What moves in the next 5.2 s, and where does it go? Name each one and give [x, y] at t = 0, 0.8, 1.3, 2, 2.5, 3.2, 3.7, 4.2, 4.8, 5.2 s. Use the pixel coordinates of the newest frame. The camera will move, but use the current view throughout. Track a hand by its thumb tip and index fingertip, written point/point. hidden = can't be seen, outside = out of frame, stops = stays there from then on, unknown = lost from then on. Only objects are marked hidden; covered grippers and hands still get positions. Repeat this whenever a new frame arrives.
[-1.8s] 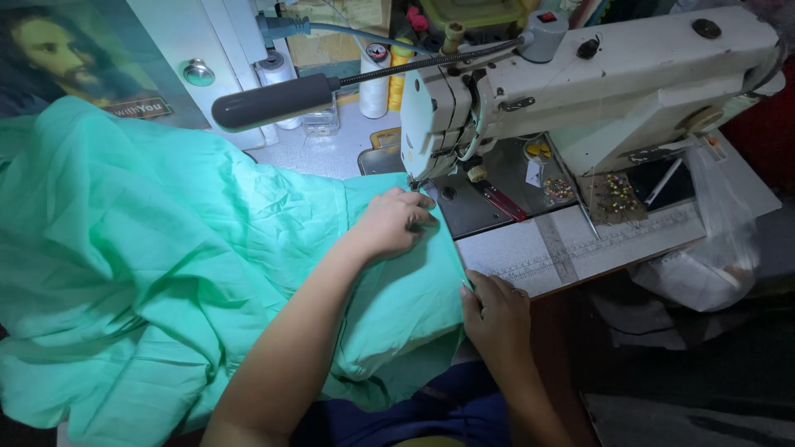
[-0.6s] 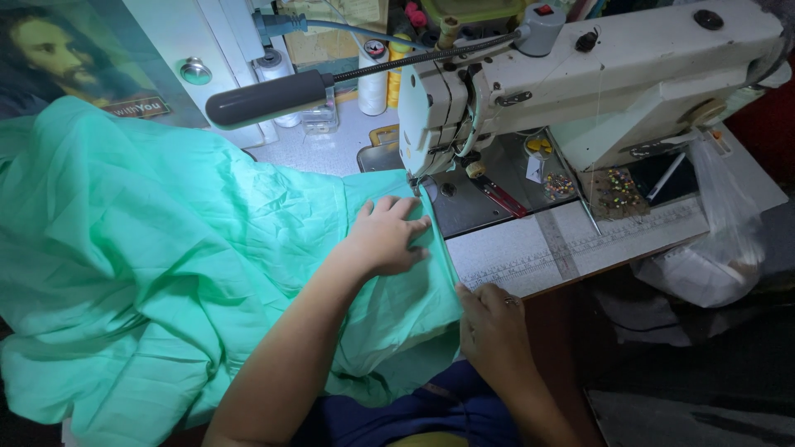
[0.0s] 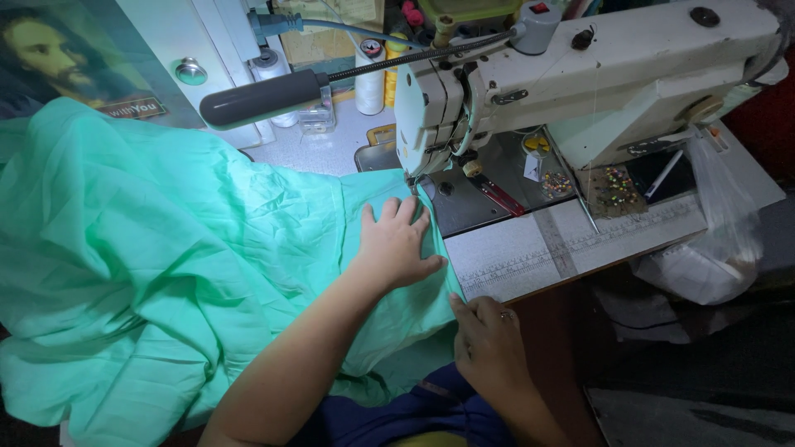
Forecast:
left hand: [446, 261]/[425, 212] [445, 256]/[426, 208] [447, 261]/[440, 228] [456, 270]/[466, 257] [452, 263]/[464, 254] [452, 264]/[460, 260] [441, 256]/[460, 260] [430, 249]/[439, 258] [425, 254]/[429, 262] [433, 255]/[431, 262]
right hand: [468, 329]/[450, 295] [465, 325]/[456, 302] [470, 326]/[475, 298] [476, 327]/[472, 306] [481, 330]/[492, 311] [481, 327]/[480, 319] [489, 326]/[484, 308] [480, 337]/[472, 311] [484, 340]/[468, 315] [482, 342]/[465, 318]

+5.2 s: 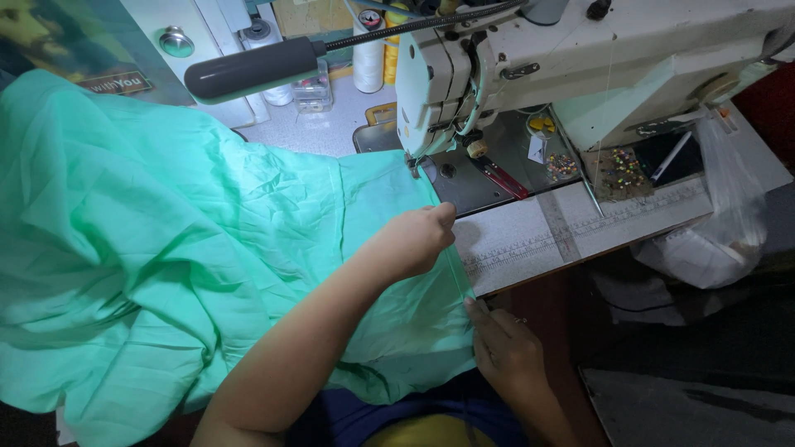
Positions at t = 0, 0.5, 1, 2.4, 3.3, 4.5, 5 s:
left hand: [435, 239]/[433, 246] [466, 288]/[442, 254] [467, 296]/[445, 242] [462, 300]/[445, 243] [461, 300]/[444, 243] [464, 303]/[448, 229] [465, 303]/[426, 220]
right hand: [485, 327]/[468, 303] [483, 323]/[468, 303] [489, 308]/[478, 290] [438, 195]/[409, 179] [435, 185]/[444, 192] [426, 194]/[429, 193] [444, 201]/[438, 205]

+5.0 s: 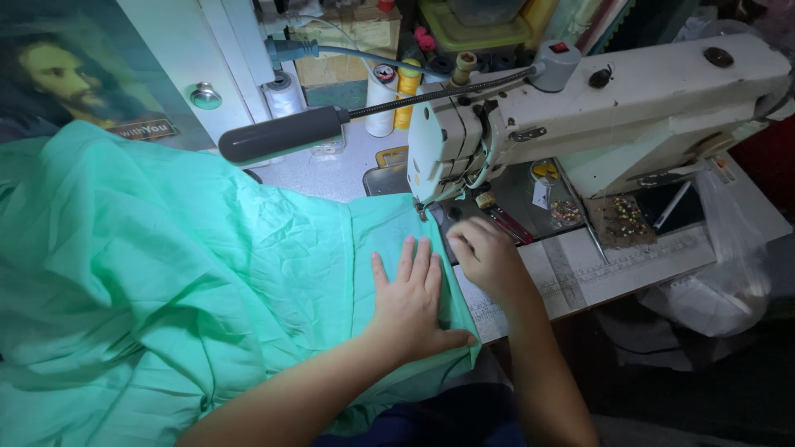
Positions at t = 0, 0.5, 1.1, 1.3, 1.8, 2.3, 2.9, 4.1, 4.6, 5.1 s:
mint green fabric garment: [216, 286] [216, 284] [224, 304] [226, 308] [230, 313] [227, 303] [227, 297] [227, 298] [229, 300] [227, 309]
left hand: [476, 343]/[436, 257] [477, 339]/[439, 253] [420, 266]/[431, 249] [415, 262]/[435, 245] [415, 235]/[424, 226] [428, 237]/[435, 230] [413, 238]/[423, 236] [425, 236]/[432, 234] [412, 244]/[422, 236] [451, 310]/[456, 267]
right hand: [454, 239]/[448, 243] [475, 322]/[459, 315] [478, 333]/[460, 321] stops

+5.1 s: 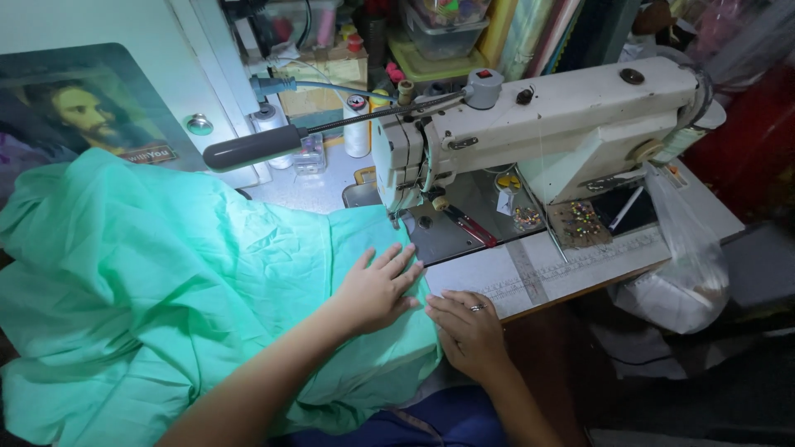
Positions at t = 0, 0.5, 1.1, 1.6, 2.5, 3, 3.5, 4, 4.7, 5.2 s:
mint green fabric garment: [211, 299] [207, 295] [204, 291] [207, 285] [209, 284] stops
left hand: [417, 301]/[422, 263] [425, 306]/[420, 255] [434, 319]/[420, 253] [428, 314]/[418, 251] [431, 321]/[422, 251] stops
right hand: [441, 322]/[425, 312] [438, 317]/[429, 313] [440, 314]/[441, 313] [423, 222]/[439, 220] [429, 223]/[444, 209] [538, 215]/[534, 218] [545, 220]/[542, 219] [540, 215]/[543, 226] [536, 202]/[534, 209] [475, 219]/[475, 223]

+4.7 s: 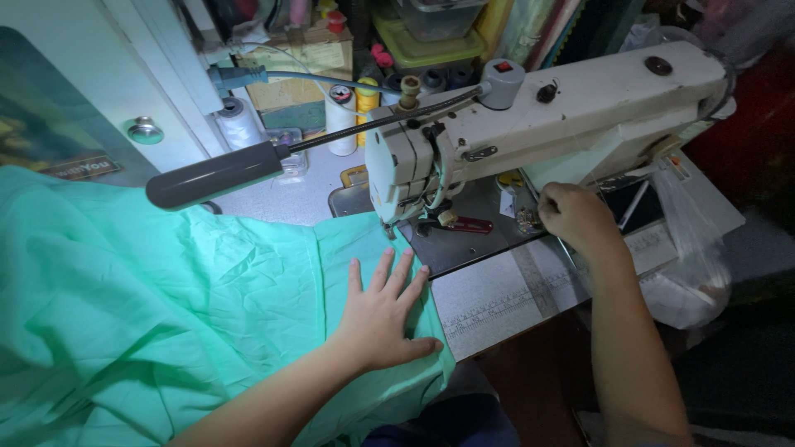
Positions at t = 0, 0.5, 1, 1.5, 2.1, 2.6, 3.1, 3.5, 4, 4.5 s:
small sewing pin: hidden [471, 222] hidden hidden hidden [402, 234] [402, 233] [406, 240] stops
left hand: [443, 347]/[427, 268] [441, 346]/[425, 266] [436, 348]/[424, 267] [427, 354]/[419, 271] [427, 355]/[418, 271] [426, 354]/[420, 272] [425, 355]/[418, 273] stops
right hand: [548, 207]/[544, 214] [483, 229]/[484, 235] [404, 225]/[412, 193] [412, 230]/[401, 223] [412, 222]/[387, 219] [410, 226]/[399, 228] [409, 226]/[396, 219] [412, 239]/[400, 236] [412, 235]/[405, 236] [414, 238]/[406, 241]

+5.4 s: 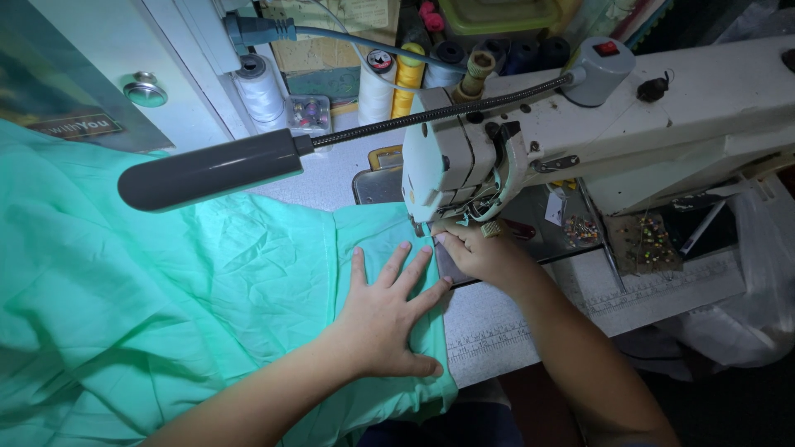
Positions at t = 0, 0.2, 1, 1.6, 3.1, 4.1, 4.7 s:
right hand: [442, 235]/[432, 227] [444, 233]/[433, 229] [443, 228]/[449, 241] [440, 233]/[452, 246] [440, 237]/[433, 240] [435, 235]/[440, 246] [438, 236]/[444, 246]

